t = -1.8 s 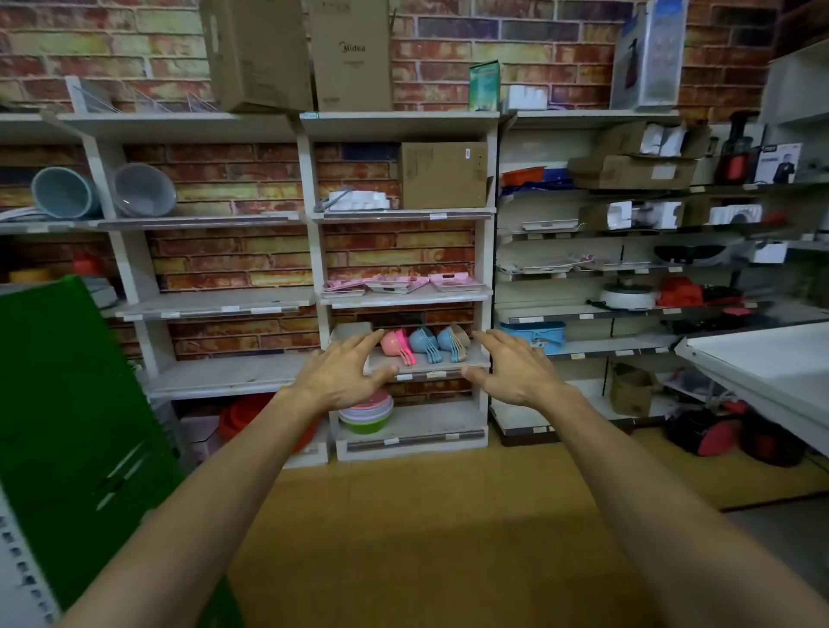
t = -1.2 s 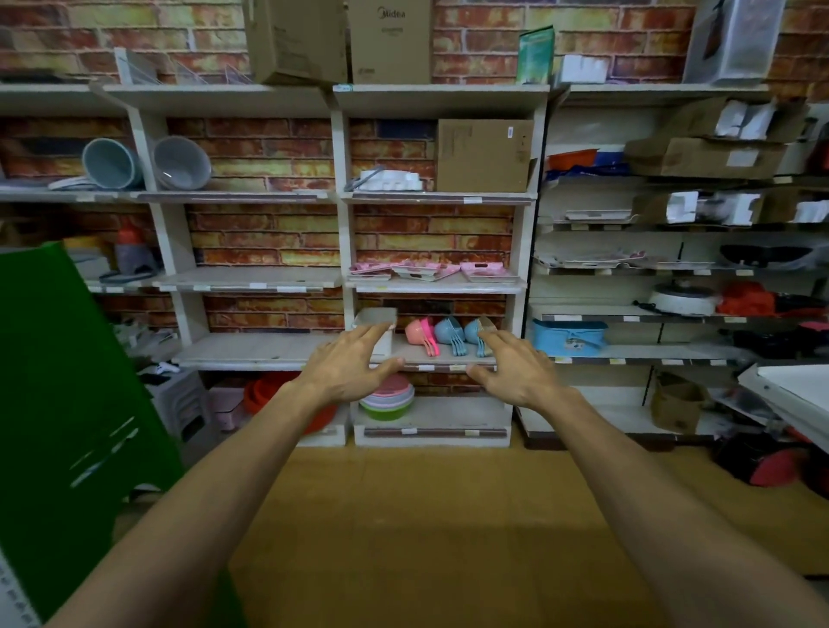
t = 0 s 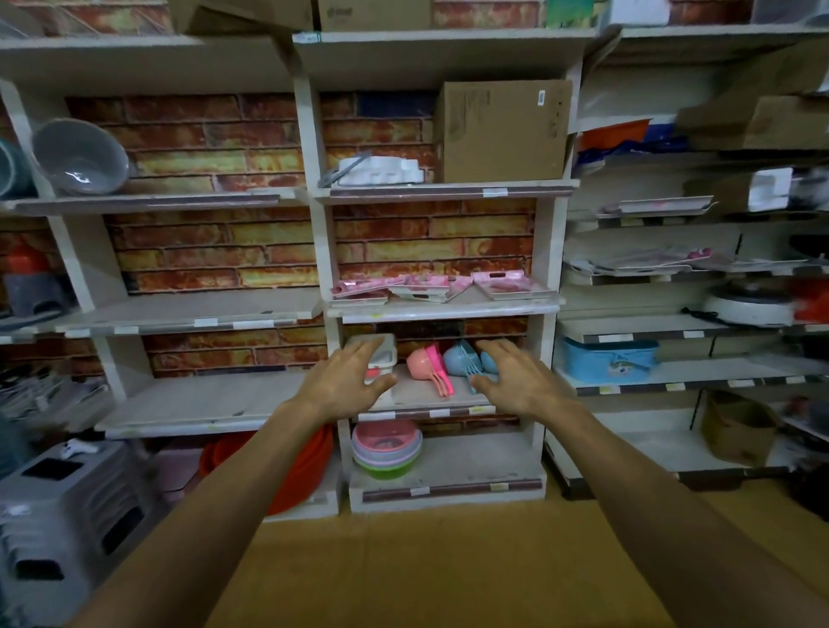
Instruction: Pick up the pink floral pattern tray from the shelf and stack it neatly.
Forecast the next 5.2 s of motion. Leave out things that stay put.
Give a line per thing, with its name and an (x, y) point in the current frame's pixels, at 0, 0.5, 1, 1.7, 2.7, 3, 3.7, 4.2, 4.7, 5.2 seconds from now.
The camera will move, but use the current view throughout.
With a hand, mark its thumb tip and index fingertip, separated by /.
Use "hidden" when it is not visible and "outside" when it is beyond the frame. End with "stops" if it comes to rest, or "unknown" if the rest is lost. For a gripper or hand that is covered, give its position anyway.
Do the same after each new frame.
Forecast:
pink floral tray: (373, 282) (373, 282) (373, 282) (373, 282) (373, 278) (372, 277) (374, 266) (369, 258) (364, 254) (358, 270)
left hand: (397, 371)/(381, 331) (406, 310)/(393, 286) (386, 296)/(377, 278) (371, 281)/(367, 267) (372, 274)/(374, 263) (367, 267)/(367, 259) (363, 248)/(356, 251) (352, 242)/(352, 254) (339, 248)/(343, 262) (334, 268)/(333, 274)
right hand: (469, 376)/(478, 340) (457, 314)/(462, 292) (422, 292)/(426, 275) (399, 270)/(404, 262) (405, 278)/(405, 277) (408, 268)/(409, 271) (407, 245)/(404, 242) (403, 232)/(404, 237) (386, 239)/(386, 249) (383, 269)/(384, 272)

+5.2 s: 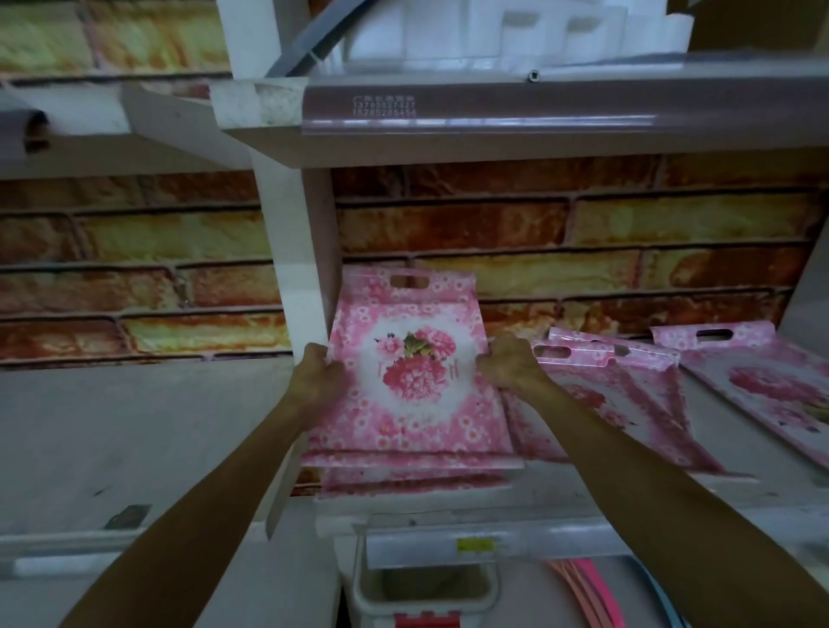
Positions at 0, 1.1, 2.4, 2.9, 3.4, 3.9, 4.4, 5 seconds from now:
pink floral tray: (412, 369) (409, 412) (426, 406) stops
pink floral tray: (586, 407) (586, 407) (586, 407) (595, 408) (577, 405) (535, 362) (497, 346) (418, 376)
left hand: (339, 364)/(336, 369) (351, 412)/(336, 405) (511, 404)/(509, 412) (528, 417)/(523, 409) (509, 397)/(520, 395) (464, 362)/(468, 347) (423, 354)/(419, 337) (347, 378)/(345, 378)
right hand: (484, 363)/(483, 366) (470, 395)/(474, 399) (601, 332)/(593, 334) (635, 331)/(628, 338) (646, 347)/(630, 357) (617, 323)/(606, 342) (576, 311)/(558, 318) (480, 377)/(475, 358)

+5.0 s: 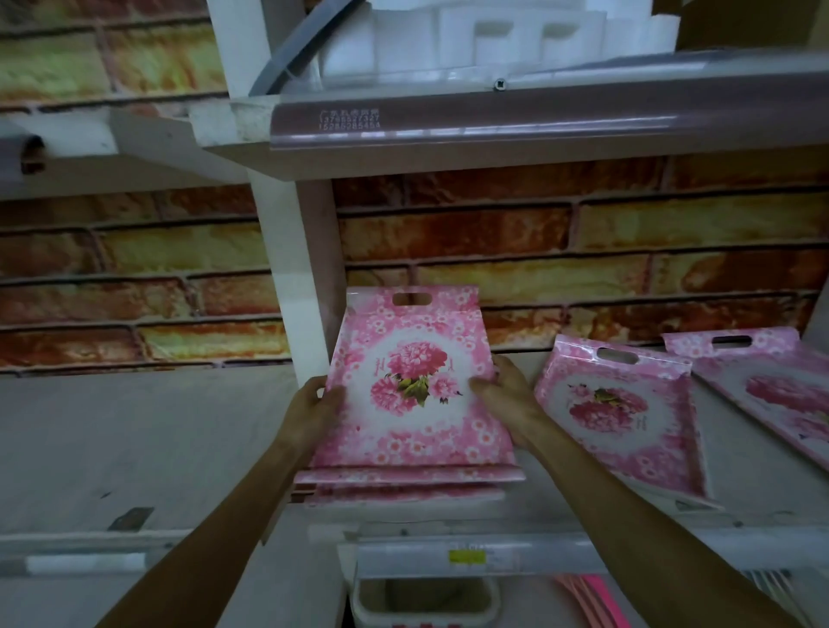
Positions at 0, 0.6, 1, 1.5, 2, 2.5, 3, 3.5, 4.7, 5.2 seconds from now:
pink floral tray: (413, 383) (407, 411) (408, 422) (410, 422) (403, 420) (403, 420) (403, 420) (403, 420) (403, 420) hidden
pink floral tray: (609, 412) (609, 412) (609, 412) (609, 412) (609, 412) (600, 413) (608, 400) (587, 357) (410, 386) (404, 407)
left hand: (341, 385)/(341, 385) (338, 415)/(338, 415) (341, 426)/(342, 427) (352, 416)/(344, 409) (487, 394)/(493, 393) (546, 410)/(521, 413) (569, 385)/(568, 392) (540, 355)/(546, 374) (346, 407)/(337, 408) (337, 417)/(337, 422)
right hand: (475, 386)/(470, 366) (467, 402)/(466, 393) (471, 422)/(475, 405) (480, 389)/(473, 368) (644, 375)/(627, 356) (691, 422)/(699, 413) (696, 425)/(706, 421) (692, 376)/(680, 390) (481, 387)/(478, 392) (476, 409)/(470, 417)

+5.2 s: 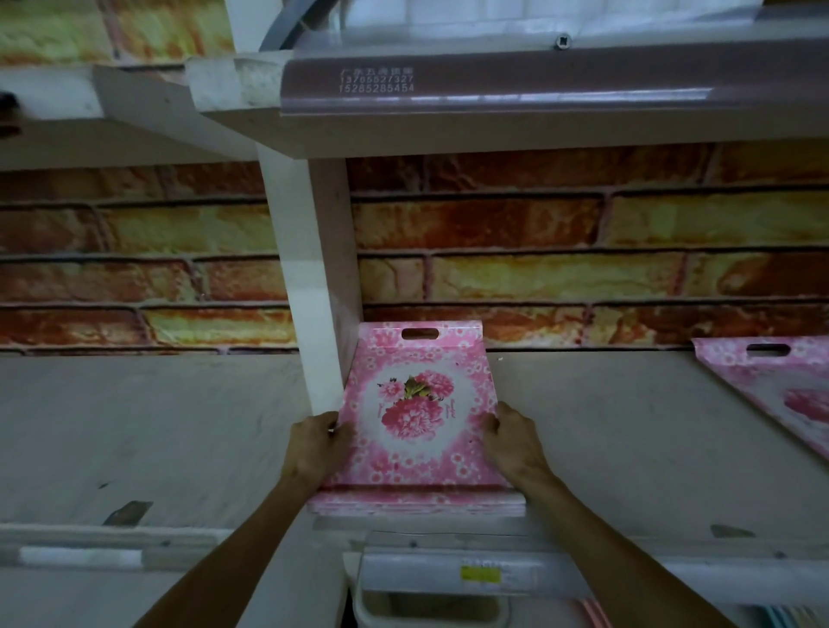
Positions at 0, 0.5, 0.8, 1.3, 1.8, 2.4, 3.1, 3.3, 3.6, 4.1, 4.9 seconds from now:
large pink floral tray: (797, 399) (797, 399) (797, 399) (797, 399) (797, 399) (797, 399) outside outside outside outside (796, 435)
left hand: (345, 416)/(345, 420) (344, 425)/(343, 432) (348, 417)/(347, 411) (455, 383)/(469, 382) (671, 430)/(692, 432) outside (817, 418)/(783, 408) (821, 407)/(814, 412) (811, 399)/(812, 391) (733, 377)/(732, 369) (629, 414)/(609, 414)
right hand: (493, 413)/(486, 421) (493, 424)/(494, 437) (493, 413)/(498, 423) (614, 378)/(603, 382) outside outside outside outside outside outside (828, 415)/outside

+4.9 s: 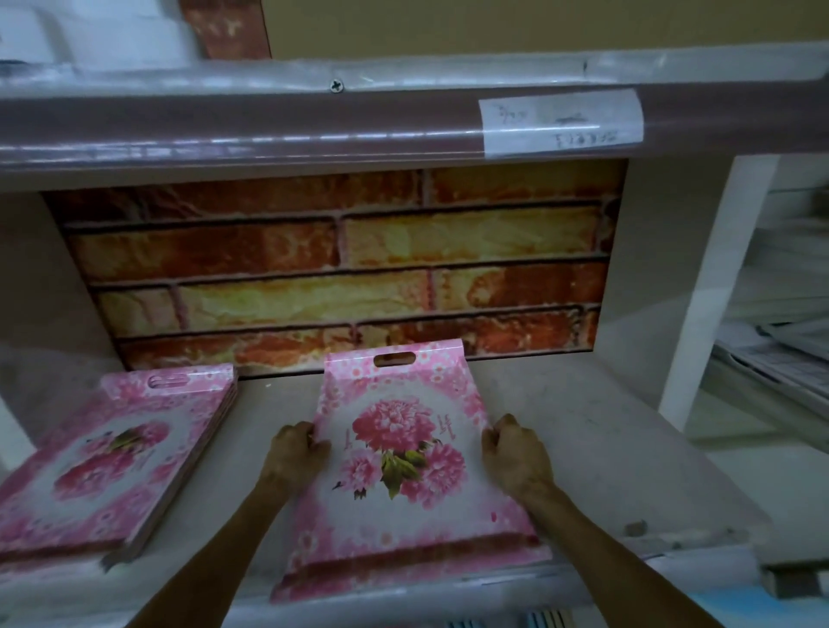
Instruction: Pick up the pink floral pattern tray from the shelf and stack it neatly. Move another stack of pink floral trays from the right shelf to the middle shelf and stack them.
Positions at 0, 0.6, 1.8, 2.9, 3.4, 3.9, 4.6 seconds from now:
large pink floral tray: (399, 456) (400, 461) (412, 572) stops
left hand: (325, 440)/(316, 440) (326, 442)/(315, 440) outside outside outside outside outside
right hand: (489, 425)/(500, 438) (491, 428)/(501, 437) outside outside unknown

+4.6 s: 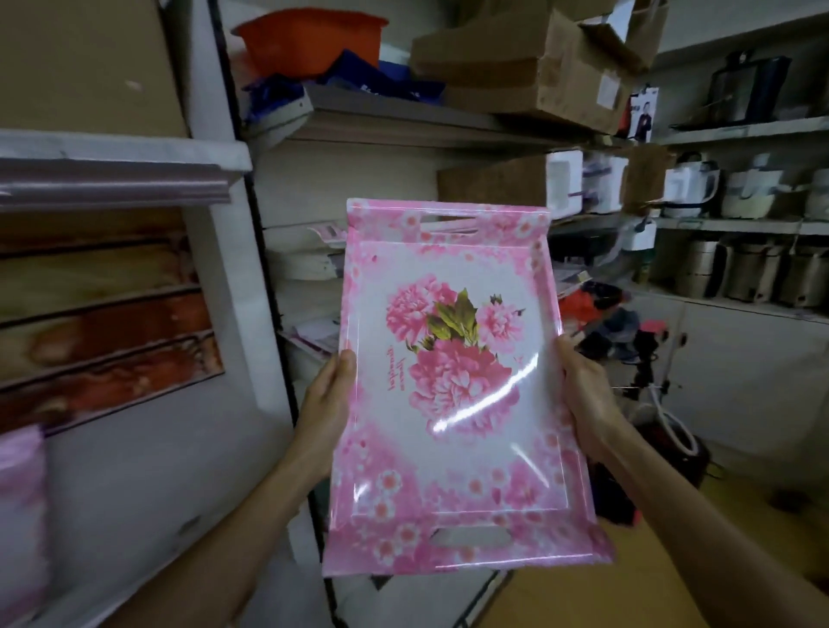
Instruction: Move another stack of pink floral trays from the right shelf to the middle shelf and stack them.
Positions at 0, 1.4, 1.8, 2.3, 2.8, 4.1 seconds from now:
large pink floral tray: (453, 369) outside outside outside outside outside
left hand: (353, 354)/(367, 344) outside outside outside outside (322, 281)/(337, 275)
right hand: (559, 337)/(534, 370) (30, 457)/(17, 437) (2, 499)/outside (36, 513)/(26, 512) (22, 519)/(36, 509) (438, 305)/(432, 309)

